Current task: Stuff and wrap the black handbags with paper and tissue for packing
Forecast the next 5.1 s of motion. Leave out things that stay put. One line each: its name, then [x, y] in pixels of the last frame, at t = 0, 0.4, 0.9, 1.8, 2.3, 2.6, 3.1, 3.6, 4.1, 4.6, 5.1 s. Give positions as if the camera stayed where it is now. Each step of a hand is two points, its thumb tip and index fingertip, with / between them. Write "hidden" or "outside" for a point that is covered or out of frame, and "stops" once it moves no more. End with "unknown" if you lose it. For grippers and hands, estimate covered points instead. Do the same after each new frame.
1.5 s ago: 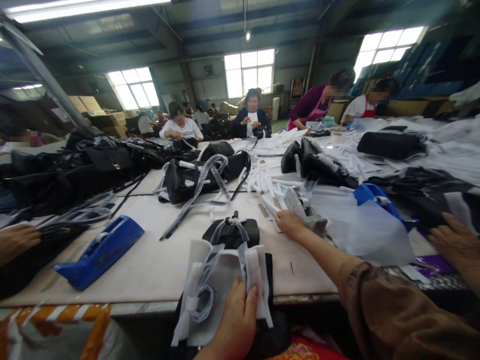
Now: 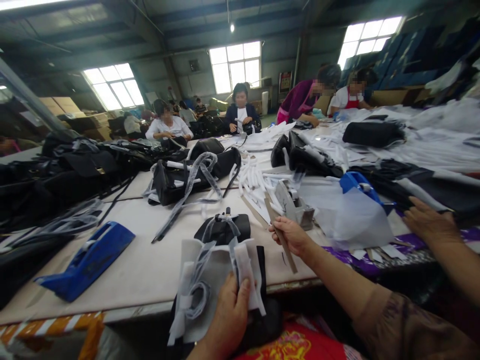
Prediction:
brown cardboard strip: [281, 234] [283, 244] [285, 247] [282, 252] [283, 252] [284, 251] [280, 248] [287, 246] [287, 260] [283, 247] [293, 250]
brown cardboard strip: [263, 222] [259, 219] [254, 211] [254, 212] [255, 213] [255, 213] [266, 248] [263, 225] stops
right hand: [273, 223]/[274, 224] [275, 231]/[271, 228] [264, 224]/[257, 217] [263, 224]/[261, 219] [264, 224]/[260, 217] [264, 223]/[261, 219] [264, 219]/[265, 220] [270, 210]/[272, 211] [270, 229]/[270, 225] [271, 226]/[270, 225] [274, 225]/[277, 223]

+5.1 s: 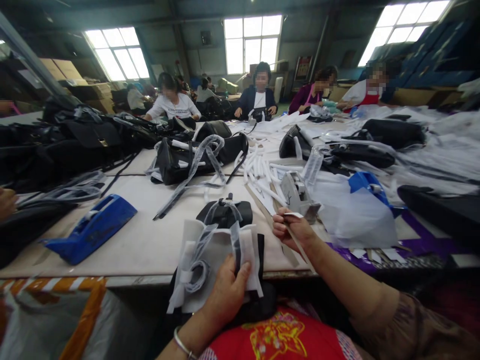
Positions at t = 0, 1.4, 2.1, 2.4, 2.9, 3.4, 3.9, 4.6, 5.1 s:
brown cardboard strip: [296, 241] [285, 263] [263, 245] hidden hidden hidden hidden hidden hidden
left hand: [249, 263]/[252, 255] [249, 266]/[252, 260] [248, 267]/[253, 262] [249, 268]/[252, 258] [243, 268]/[251, 270] [241, 265]/[249, 271] [245, 271]/[253, 261] [248, 270]/[252, 269] [247, 271]/[254, 269]
right hand: [280, 215]/[282, 214] [262, 242]/[257, 244] [262, 255]/[260, 264] [254, 261]/[246, 265] [241, 261]/[243, 263] [245, 262]/[249, 251] [240, 258]/[244, 253] [248, 266]/[248, 268] [243, 268]/[240, 265]

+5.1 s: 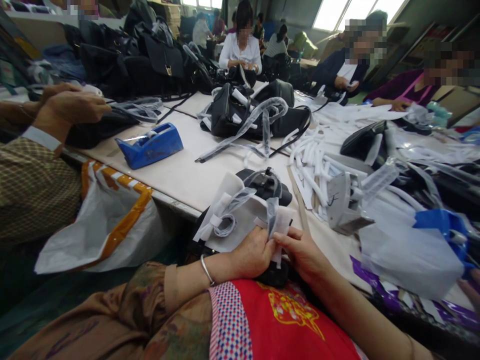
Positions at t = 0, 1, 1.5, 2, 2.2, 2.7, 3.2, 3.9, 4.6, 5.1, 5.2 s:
black handbag with white-wrapped straps: [247, 220] [248, 219] [249, 217] [247, 219] [244, 218] [242, 219] [241, 219] [244, 219] [253, 217] stops
left hand: [277, 240]/[281, 242] [284, 240]/[274, 255] [280, 238]/[267, 254] [272, 241]/[280, 235] [280, 246]/[279, 238] [276, 236]/[279, 241] [274, 236]/[275, 243] [270, 239]/[269, 249] [275, 237]/[273, 248] [278, 236]/[275, 245] [278, 236]/[275, 245]
right hand: [278, 236]/[271, 232] [280, 235]/[281, 248] [301, 250]/[292, 246] [266, 235]/[268, 242] [266, 232]/[264, 235] [268, 232]/[260, 231] [266, 236]/[268, 240] [268, 239]/[268, 240] [285, 250]/[274, 238] [332, 237]/[332, 221] [372, 222]/[374, 210]

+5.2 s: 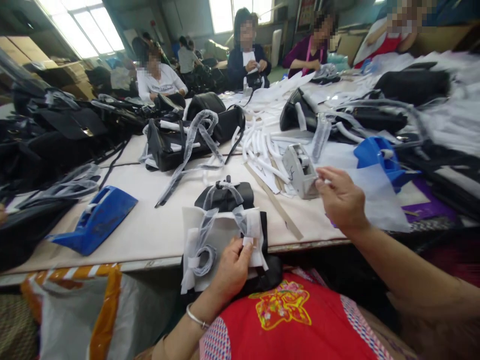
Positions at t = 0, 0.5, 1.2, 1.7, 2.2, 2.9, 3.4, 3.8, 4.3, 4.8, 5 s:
black handbag with white-wrapped straps: [227, 238] [224, 244] [222, 244] [222, 239] [222, 241] [225, 238] [226, 237] [226, 234] [225, 237] [227, 248] [230, 246]
small piece of clear tape: hidden [319, 175] [314, 195] [246, 244] [245, 244] [253, 243] [253, 244] [250, 244] [250, 242] hidden hidden
left hand: [251, 243]/[255, 252] [252, 243]/[257, 243] [250, 243]/[256, 251] [248, 247]/[254, 256] [248, 247]/[252, 258] [249, 246]/[256, 251] [250, 248]/[256, 249] [250, 248]/[256, 244] [250, 245]/[258, 245] [234, 244]/[238, 239] [230, 224]/[231, 217]
right hand: [315, 186]/[313, 175] [316, 171]/[318, 172] [311, 197]/[312, 202] [249, 246]/[260, 258] [249, 243]/[259, 254] [259, 247]/[258, 248] [261, 247]/[256, 251] [261, 244]/[255, 248] [259, 239]/[257, 243] [245, 242]/[245, 240] [246, 242]/[247, 242]

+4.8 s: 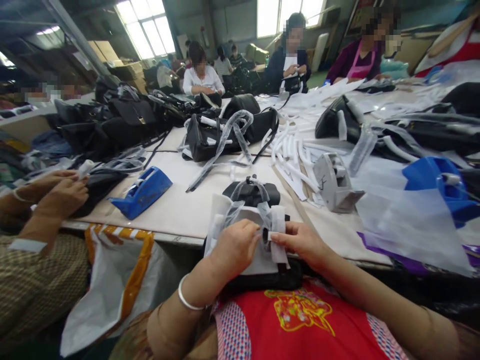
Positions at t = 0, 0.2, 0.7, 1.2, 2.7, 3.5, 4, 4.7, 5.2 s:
black handbag with white-wrapped straps: [251, 238] [253, 237] [249, 237] [250, 233] [248, 232] [268, 211] [263, 231] [256, 203] [262, 209]
left hand: [260, 236]/[263, 232] [256, 217]/[257, 212] [257, 207]/[253, 209] [255, 205]/[251, 207] [262, 290]/[264, 257] [260, 233]/[217, 188] [237, 286]/[242, 260] unknown
right hand: [270, 236]/[269, 235] [271, 236]/[270, 237] [274, 225]/[278, 236] [275, 208]/[276, 214] [297, 257]/[298, 266] [284, 240]/[274, 208] [235, 297]/[214, 283] [291, 227]/[294, 213] [267, 213]/[269, 188]

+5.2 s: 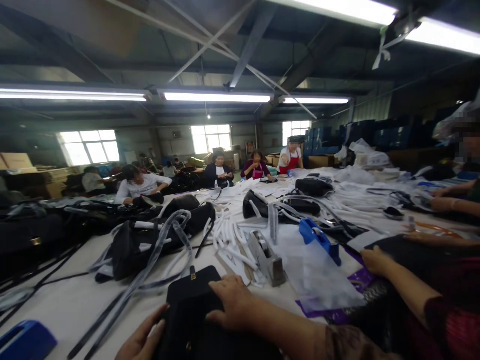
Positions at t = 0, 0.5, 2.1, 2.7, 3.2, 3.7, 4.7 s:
black handbag with white-wrapped straps: [204, 325] outside outside outside outside outside outside
right hand: [208, 328]/[210, 290] [206, 288]/[214, 286] [168, 336]/[174, 316] [166, 327]/[172, 303] [169, 327]/[181, 312] [158, 337]/[156, 319] [174, 320]/[179, 313]

